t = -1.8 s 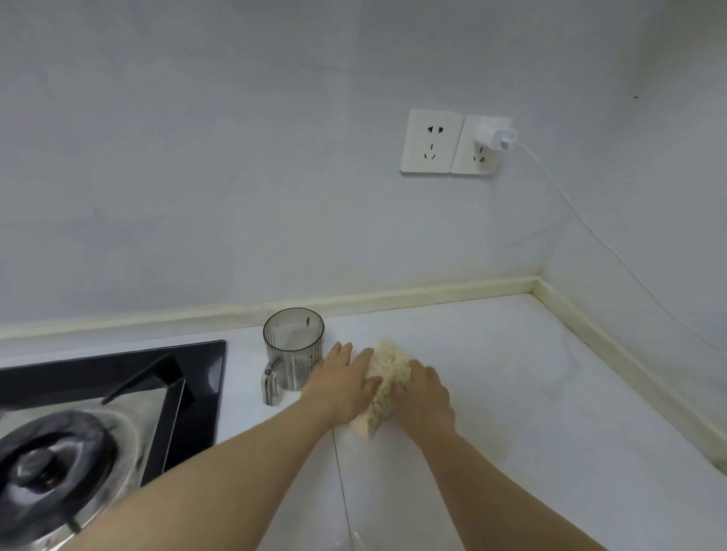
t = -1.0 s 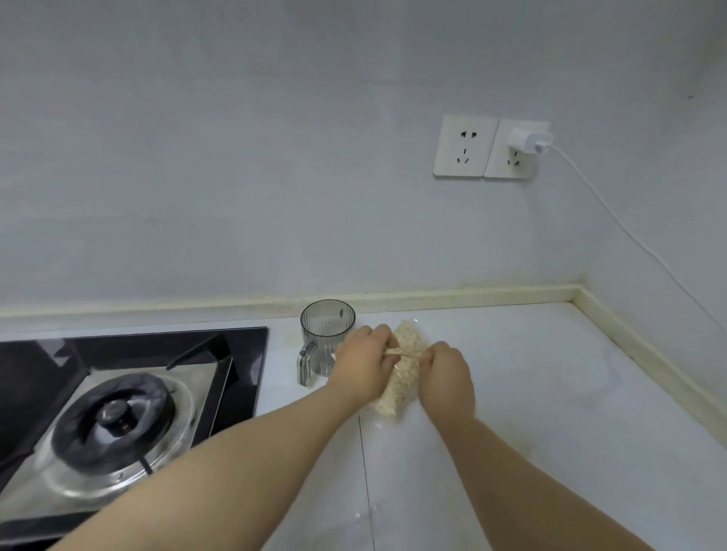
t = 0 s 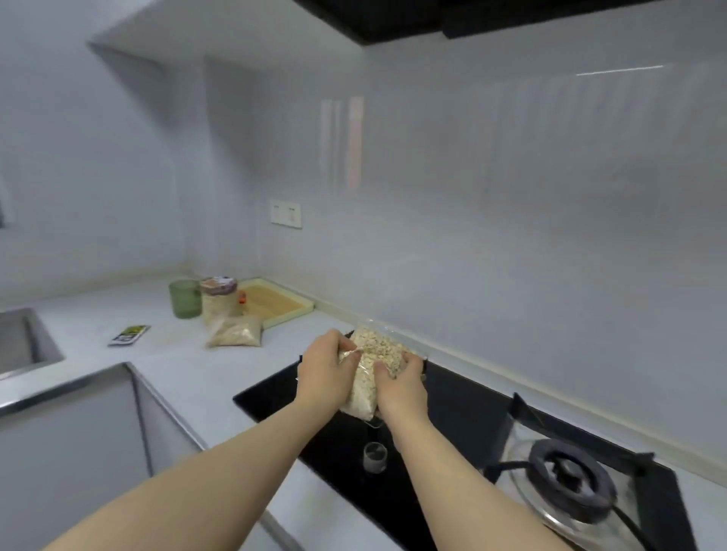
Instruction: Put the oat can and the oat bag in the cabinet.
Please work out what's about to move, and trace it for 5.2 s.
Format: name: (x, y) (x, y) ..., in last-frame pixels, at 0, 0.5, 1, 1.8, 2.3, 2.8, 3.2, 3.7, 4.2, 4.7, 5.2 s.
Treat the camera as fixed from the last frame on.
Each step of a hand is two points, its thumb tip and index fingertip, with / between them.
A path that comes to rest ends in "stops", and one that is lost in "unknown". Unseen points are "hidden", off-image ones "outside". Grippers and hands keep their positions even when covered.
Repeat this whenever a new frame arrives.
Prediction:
clear bag of oats: (369, 369) (149, 333) (161, 289) (163, 284) (175, 293) (176, 291) (164, 290) hidden hidden hidden hidden
clear bag of oats: (235, 331) (235, 331) (235, 331) (234, 324) (214, 309) (198, 304) (194, 295) hidden hidden hidden hidden
left hand: (358, 345)/(355, 346) (149, 326)/(146, 327) (154, 289)/(151, 290) (159, 295)/(159, 293) (165, 305)/(173, 292) (175, 294)/(180, 282) (183, 235)/(186, 226) (156, 113)/(161, 106) (120, 29)/(128, 18) (118, 24)/(126, 17) (128, 7)/(140, 7)
right hand: (379, 357)/(402, 351) (175, 333)/(200, 323) (178, 294)/(192, 291) (207, 318)/(219, 317) (230, 294)/(234, 299) (226, 276)/(231, 287) (218, 231)/(216, 232) (198, 116)/(197, 118) (154, 28)/(160, 19) (139, 14)/outside (157, 28)/outside

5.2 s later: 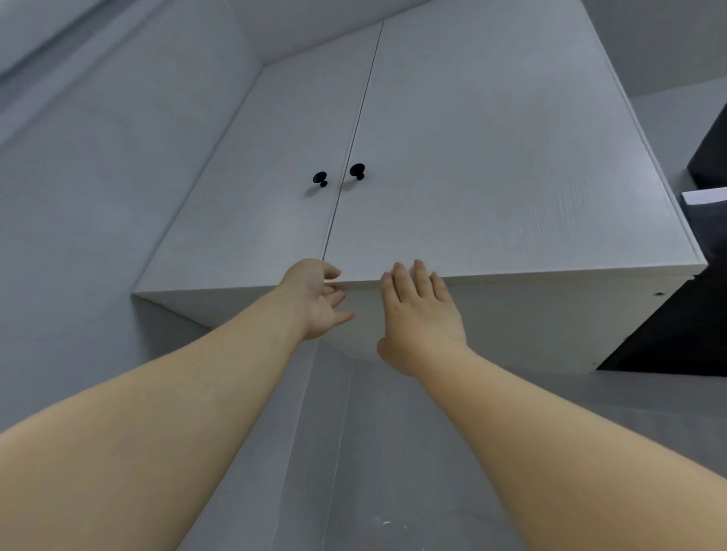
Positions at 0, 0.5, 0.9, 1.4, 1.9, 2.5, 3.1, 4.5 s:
white cabinet door with black knob: (494, 142) (499, 139) (497, 140) (481, 116) (483, 59) outside outside hidden
left hand: (338, 281)/(334, 282) (348, 233)/(350, 256) (348, 227)/(351, 235) (330, 226)/(328, 233) (318, 139)/(314, 131) (580, 86)/(615, 55) (659, 226)/(689, 212) outside
right hand: (385, 320)/(387, 258) (398, 315)/(388, 259) (403, 315)/(385, 258) (413, 280)/(399, 220) (477, 206)/(456, 167) (719, 14)/outside outside outside

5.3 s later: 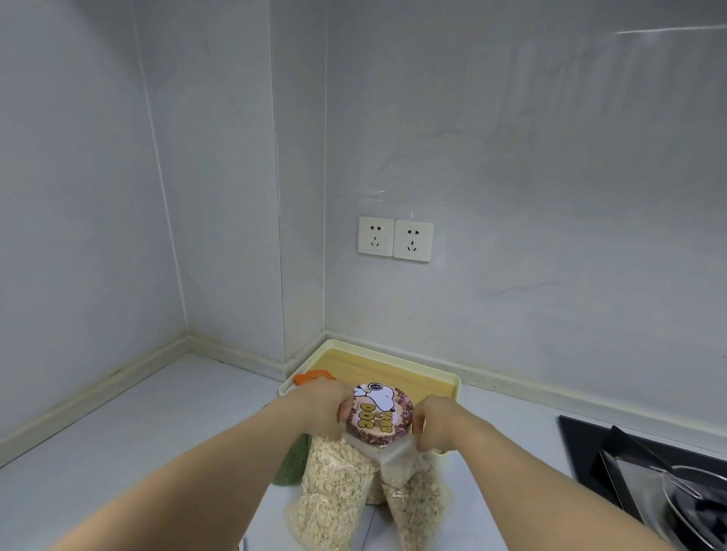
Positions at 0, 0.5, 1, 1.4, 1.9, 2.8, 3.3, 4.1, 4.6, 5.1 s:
clear bag of oats: (335, 489) (331, 493) (324, 446) (348, 373) (358, 385) (362, 378) (363, 321) hidden hidden outside
clear bag of oats: (415, 494) (408, 495) (423, 434) (408, 373) (405, 397) (406, 385) (411, 329) hidden hidden outside
left hand: (336, 431)/(343, 418) (335, 422)/(336, 433) (335, 383)/(331, 386) (349, 294)/(348, 300) (365, 330)/(372, 333) (365, 389)/(345, 342) (363, 329)/(347, 296) unknown
right hand: (420, 439)/(416, 442) (402, 438)/(408, 443) (397, 365)/(421, 369) (408, 290)/(415, 301) (410, 341)/(403, 345) (407, 412)/(414, 370) (405, 337)/(416, 316) outside unknown

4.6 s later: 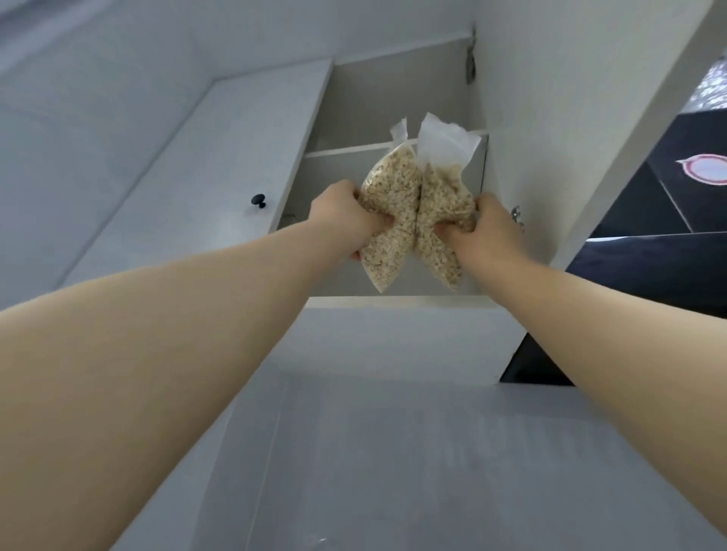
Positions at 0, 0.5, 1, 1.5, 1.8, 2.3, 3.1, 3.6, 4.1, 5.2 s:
clear bag of oats: (392, 212) (407, 255) (423, 266) (432, 283) (438, 283) (442, 277) stops
clear bag of oats: (444, 210) (446, 251) (462, 261) (466, 268) (479, 264) (490, 276) stops
left hand: (395, 216)/(372, 206) (404, 243)/(387, 226) (414, 257)/(405, 247) (425, 277)/(411, 282) (430, 278)/(416, 284) (415, 281)/(406, 286) outside/(341, 529) outside outside outside
right hand: (436, 214)/(454, 209) (444, 247)/(485, 238) (431, 272)/(457, 265) (456, 276)/(474, 264) (446, 275)/(447, 266) (441, 285)/(453, 276) outside/(389, 546) outside outside outside

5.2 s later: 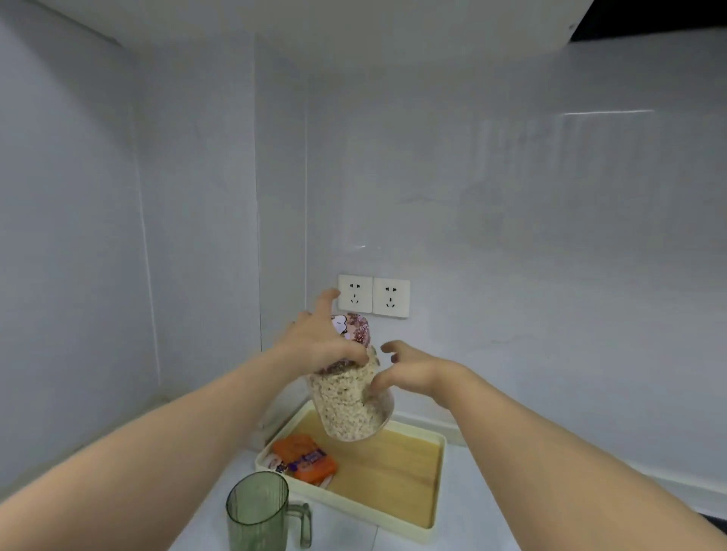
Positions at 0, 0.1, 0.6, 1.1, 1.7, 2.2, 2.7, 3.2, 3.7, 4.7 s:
oat can with patterned purple lid: (350, 386) (348, 351) (324, 108) outside outside outside outside outside outside outside
left hand: (369, 359)/(342, 289) (368, 323)/(337, 253) (339, 13)/outside outside outside outside outside outside outside unknown
right hand: (366, 389)/(381, 347) (345, 367)/(368, 313) (306, 154)/(346, 69) outside outside outside outside outside outside unknown

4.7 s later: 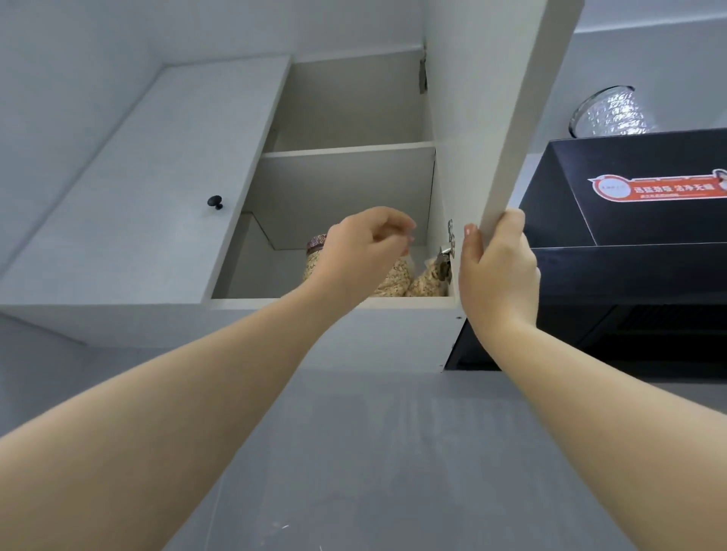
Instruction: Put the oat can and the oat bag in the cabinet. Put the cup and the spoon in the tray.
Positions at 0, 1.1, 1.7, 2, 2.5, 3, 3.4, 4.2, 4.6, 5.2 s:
white cabinet door with black knob: (488, 119) (332, 162) (345, 184) (349, 194) (350, 206) (348, 219) (348, 219) hidden hidden hidden
left hand: (398, 236)/(416, 224) (292, 250)/(297, 255) (317, 336)/(310, 270) (295, 334)/(311, 277) (294, 340)/(314, 284) (302, 416)/(308, 361) outside outside outside outside
right hand: (474, 220)/(488, 221) (376, 301)/(372, 268) (362, 326)/(368, 274) (357, 333)/(368, 278) (355, 341)/(369, 283) (348, 421)/(360, 374) outside outside unknown

